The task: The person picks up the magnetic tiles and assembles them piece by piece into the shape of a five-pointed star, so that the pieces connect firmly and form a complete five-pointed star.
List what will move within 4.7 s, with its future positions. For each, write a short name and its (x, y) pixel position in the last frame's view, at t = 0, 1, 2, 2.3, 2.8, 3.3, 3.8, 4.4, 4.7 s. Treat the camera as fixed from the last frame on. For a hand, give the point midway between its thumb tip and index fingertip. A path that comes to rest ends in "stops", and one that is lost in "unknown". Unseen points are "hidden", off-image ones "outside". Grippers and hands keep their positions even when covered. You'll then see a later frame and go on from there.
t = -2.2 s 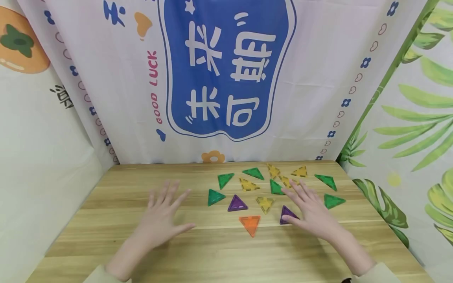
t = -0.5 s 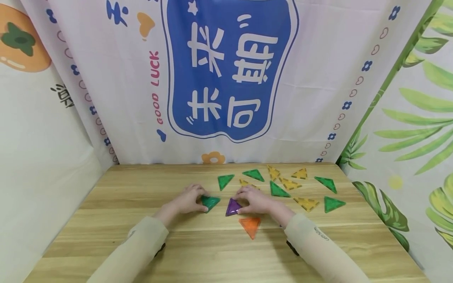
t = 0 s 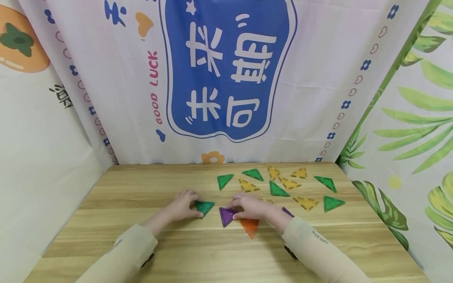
teal triangle tile: (204, 208) (203, 210) (206, 214) (206, 214) (205, 217) stops
purple triangle tile: (226, 215) (222, 222) (218, 219) (218, 219) (217, 223) stops
left hand: (198, 208) (196, 208) (200, 214) (200, 214) (199, 217) stops
right hand: (223, 213) (218, 223) (216, 216) (228, 212) (258, 213) (272, 217) (253, 222) (243, 225) (239, 221)

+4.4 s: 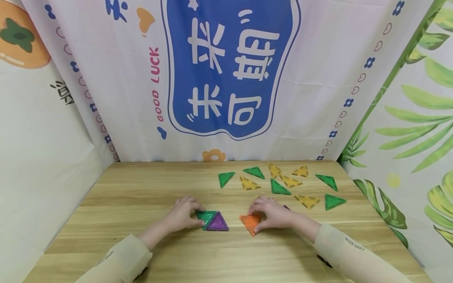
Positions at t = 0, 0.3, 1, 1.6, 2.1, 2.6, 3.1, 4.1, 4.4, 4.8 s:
teal triangle tile: (206, 217) (206, 217) (215, 221) stops
purple triangle tile: (218, 223) (218, 223) (227, 228) stops
orange triangle tile: (250, 223) (247, 218) (238, 221) stops
purple triangle tile: (287, 208) (287, 208) (287, 208) (287, 208) (288, 217) (288, 217) (291, 218) (264, 205) (251, 201) (239, 202)
left hand: (199, 218) (199, 218) (208, 221) (207, 221) (209, 235) (206, 237) (206, 241) (202, 219) (202, 214) (202, 213)
right hand: (244, 223) (240, 218) (232, 221) (258, 211) (278, 214) (280, 216) (281, 217) (256, 199) (242, 194) (230, 196)

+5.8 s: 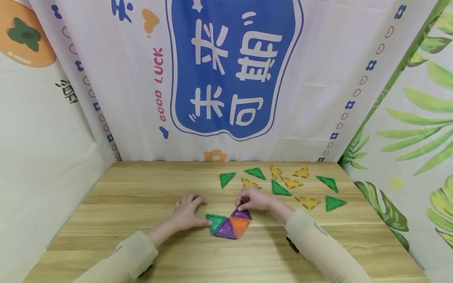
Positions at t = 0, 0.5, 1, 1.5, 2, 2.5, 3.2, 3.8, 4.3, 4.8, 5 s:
pale yellow equilateral triangle tile: (267, 205) (267, 205) (266, 202) (267, 202) (265, 204) (261, 201) (244, 196) (233, 197) (222, 204) (218, 208) (218, 210)
right hand: (232, 207) (247, 195) (257, 200) (258, 201) (258, 200) (254, 193) (237, 189) (227, 188) (216, 194) (212, 200) (211, 202)

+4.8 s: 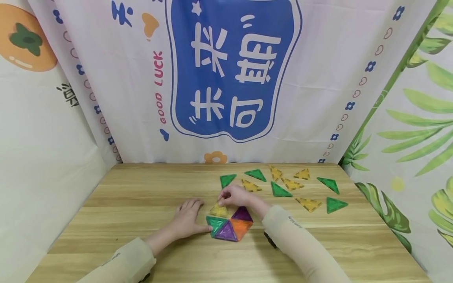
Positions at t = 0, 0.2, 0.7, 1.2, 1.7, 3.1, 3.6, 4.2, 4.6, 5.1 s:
teal triangle tile: (217, 224) (216, 224) (216, 225) (216, 225) (215, 224) (197, 230) stops
purple triangle tile: (227, 232) (227, 232) (227, 232) (227, 232) (227, 232) (207, 239) stops
orange triangle tile: (241, 227) (241, 227) (241, 227) (241, 227) (241, 227) (222, 234) stops
purple triangle tile: (242, 215) (242, 215) (242, 215) (242, 215) (242, 215) (225, 221) stops
pale yellow equilateral triangle tile: (219, 210) (218, 211) (218, 212) (219, 212) (219, 212) (202, 216) stops
green right triangle tile: (279, 190) (279, 190) (279, 190) (279, 190) (279, 189) (275, 199) (271, 202) (265, 205) (264, 210) (267, 212)
left hand: (202, 213) (202, 214) (202, 214) (207, 215) (208, 216) (193, 214) (207, 192) (218, 188) unknown
right hand: (212, 202) (211, 204) (212, 204) (234, 188) (264, 188) (272, 204) (268, 205) (264, 208) (263, 212) (252, 194)

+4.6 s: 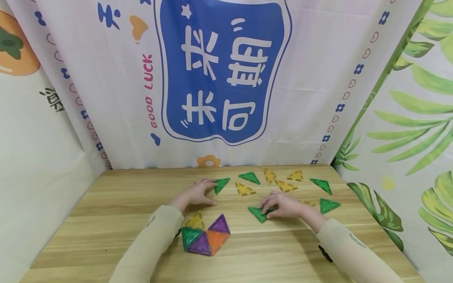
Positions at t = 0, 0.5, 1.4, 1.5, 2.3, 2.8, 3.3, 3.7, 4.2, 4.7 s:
yellow right triangle tile: (243, 190) (243, 190) (240, 193) (239, 195) (238, 196) (240, 196) (233, 194) (227, 191) (225, 192) (223, 194)
right hand: (257, 215) (246, 197) (239, 198) (239, 199) (234, 199) (237, 196) (230, 193) (225, 190) (227, 188) (246, 196)

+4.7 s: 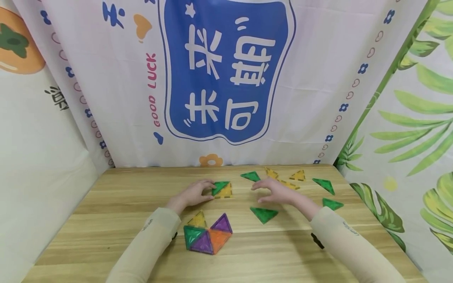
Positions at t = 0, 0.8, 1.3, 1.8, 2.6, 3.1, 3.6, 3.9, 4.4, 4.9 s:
green right triangle tile: (264, 215) (257, 213) (249, 211) stops
green right triangle tile: (251, 176) (251, 176) (251, 176) (251, 176) (255, 182) (257, 190) (254, 196) (253, 203) (251, 205) (254, 206)
right hand: (249, 195) (256, 214) (249, 214) (249, 189) (255, 189) (258, 195) (256, 201) (254, 207) (255, 208) (272, 190)

